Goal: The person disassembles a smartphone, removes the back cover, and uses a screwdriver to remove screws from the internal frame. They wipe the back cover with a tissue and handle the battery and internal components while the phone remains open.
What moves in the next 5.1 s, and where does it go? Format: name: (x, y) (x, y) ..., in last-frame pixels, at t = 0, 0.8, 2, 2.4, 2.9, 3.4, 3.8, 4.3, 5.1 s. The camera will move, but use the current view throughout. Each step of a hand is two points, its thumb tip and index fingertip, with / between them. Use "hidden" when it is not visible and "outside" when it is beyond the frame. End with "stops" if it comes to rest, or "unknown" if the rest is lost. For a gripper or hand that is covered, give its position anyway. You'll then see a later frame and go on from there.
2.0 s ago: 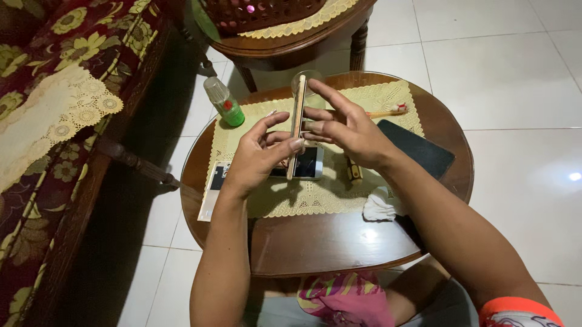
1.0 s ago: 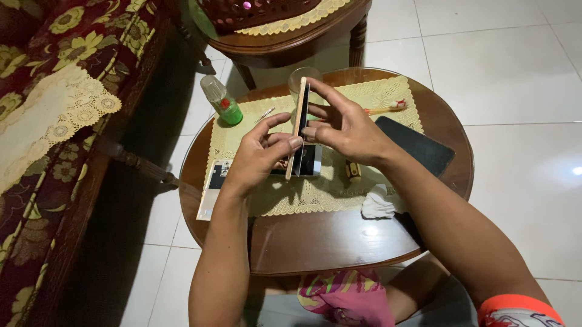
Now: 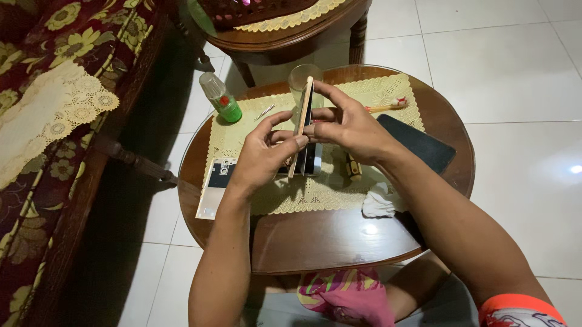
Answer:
gold smartphone with exposed battery: (302, 127) (298, 125) (256, 114) (264, 125) (261, 149) (272, 154) (273, 157) (275, 159) (290, 156)
left hand: (302, 140)/(292, 114) (294, 128)/(296, 111) (228, 117)/(269, 113) (244, 122)/(273, 119) (241, 147)/(267, 139) (247, 151)/(279, 139) (245, 154)/(288, 142) (246, 158)/(277, 141) (304, 183)/(305, 169)
right hand: (312, 128)/(310, 82) (317, 125)/(312, 98) (312, 146)/(307, 106) (293, 168)/(284, 138) (293, 178)/(280, 160) (301, 154)/(290, 140) (303, 149)/(297, 136) (305, 154)/(299, 140) (303, 176)/(295, 129)

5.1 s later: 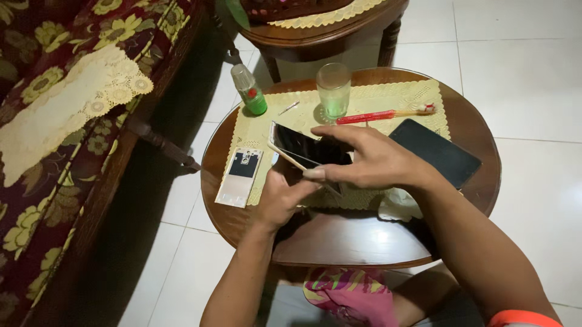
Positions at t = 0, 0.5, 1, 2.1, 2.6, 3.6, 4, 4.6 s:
gold smartphone with exposed battery: (307, 154) (314, 164) (314, 165) (311, 166) (314, 163) (303, 151) (300, 159) (298, 156)
left hand: (318, 182)/(321, 168) (321, 194)/(314, 161) (322, 195)/(318, 151) (317, 182)/(320, 155) (317, 182)/(315, 158) (326, 180)/(277, 144) (277, 153)/(286, 146) (283, 143)/(287, 142)
right hand: (318, 175)/(315, 128) (323, 188)/(315, 138) (324, 180)/(314, 142) (318, 169)/(316, 144) (314, 167)/(310, 147) (314, 157)/(302, 158) (313, 159)/(297, 155) (315, 147)/(304, 148)

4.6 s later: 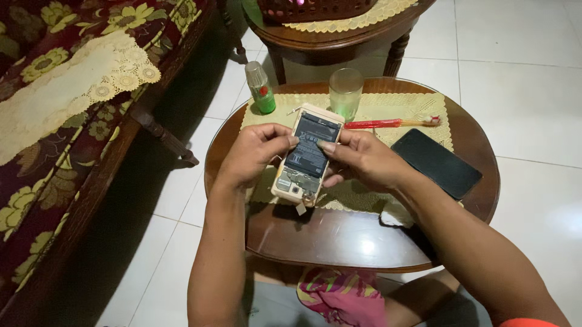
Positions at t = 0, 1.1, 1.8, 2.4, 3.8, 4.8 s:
gold smartphone with exposed battery: (308, 154) (312, 126) (269, 139) (281, 145) (285, 147) (288, 151)
left hand: (294, 141)/(298, 139) (315, 137)/(331, 144) (235, 109)/(283, 106) (230, 114)/(306, 119) (243, 113)/(310, 125) (239, 115)/(315, 128)
right hand: (326, 146)/(314, 146) (331, 138)/(318, 146) (314, 197)/(306, 190) (318, 184)/(312, 174) (320, 184)/(303, 171) (328, 189)/(307, 173)

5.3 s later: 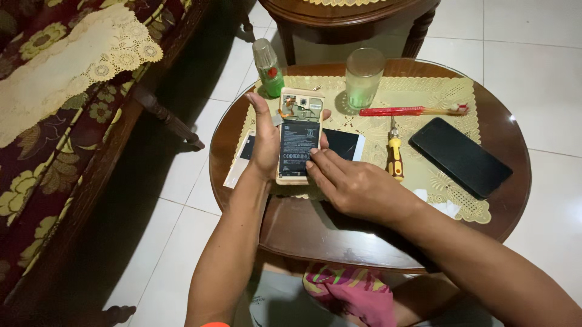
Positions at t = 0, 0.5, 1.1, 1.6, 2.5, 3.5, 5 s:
gold smartphone with exposed battery: (299, 137) (298, 138) (307, 146) (313, 149) (314, 147) (321, 156) (323, 163)
left hand: (248, 98)/(327, 114) (243, 96)/(328, 109) (249, 99)/(337, 116) (259, 104)/(344, 125) (261, 106)/(345, 127) (272, 105)/(347, 133) (305, 110)/(353, 135)
right hand: (332, 181)/(315, 161) (329, 180)/(314, 160) (330, 156)/(320, 139) (329, 154)/(316, 132) (334, 145)/(315, 131) (364, 112)/(359, 103) (350, 127)/(340, 115)

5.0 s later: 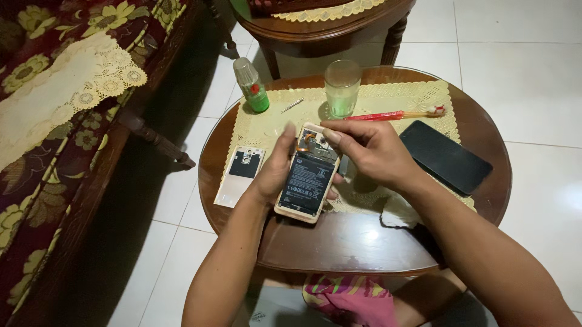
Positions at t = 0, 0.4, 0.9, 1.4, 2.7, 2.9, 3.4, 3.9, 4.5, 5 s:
gold smartphone with exposed battery: (309, 174) (311, 173) (318, 172) (316, 174) (318, 175) (318, 174) (318, 173) (300, 156) (292, 149) (301, 157)
left hand: (288, 123)/(337, 144) (315, 149)/(329, 158) (317, 162)/(319, 145) (301, 146)/(300, 132) (298, 138)/(303, 127) (306, 145)/(291, 117) (324, 177)/(336, 168) (307, 151)/(317, 147) (239, 119)/(313, 131) (245, 124)/(318, 131)
right hand: (332, 137)/(322, 126) (335, 136)/(325, 125) (338, 130)/(329, 121) (334, 129)/(325, 122) (335, 128)/(325, 123) (337, 127)/(327, 122) (335, 128)/(325, 122) (339, 132)/(331, 124) (322, 164)/(318, 149) (312, 171)/(304, 150)

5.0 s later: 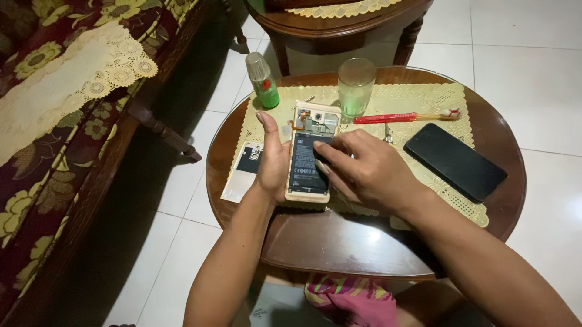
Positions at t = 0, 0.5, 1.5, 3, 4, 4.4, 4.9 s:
gold smartphone with exposed battery: (312, 153) (318, 158) (319, 157) (319, 158) (323, 161) (319, 157) (314, 153)
left hand: (258, 117)/(330, 127) (267, 119)/(339, 139) (266, 119)/(344, 141) (268, 119)/(343, 146) (276, 121)/(346, 144) (270, 120)/(343, 143) (259, 118)/(338, 138)
right hand: (324, 167)/(317, 146) (320, 173)/(312, 144) (337, 153)/(328, 136) (351, 131)/(340, 131) (324, 173)/(316, 147) (329, 171)/(321, 153) (354, 132)/(352, 115)

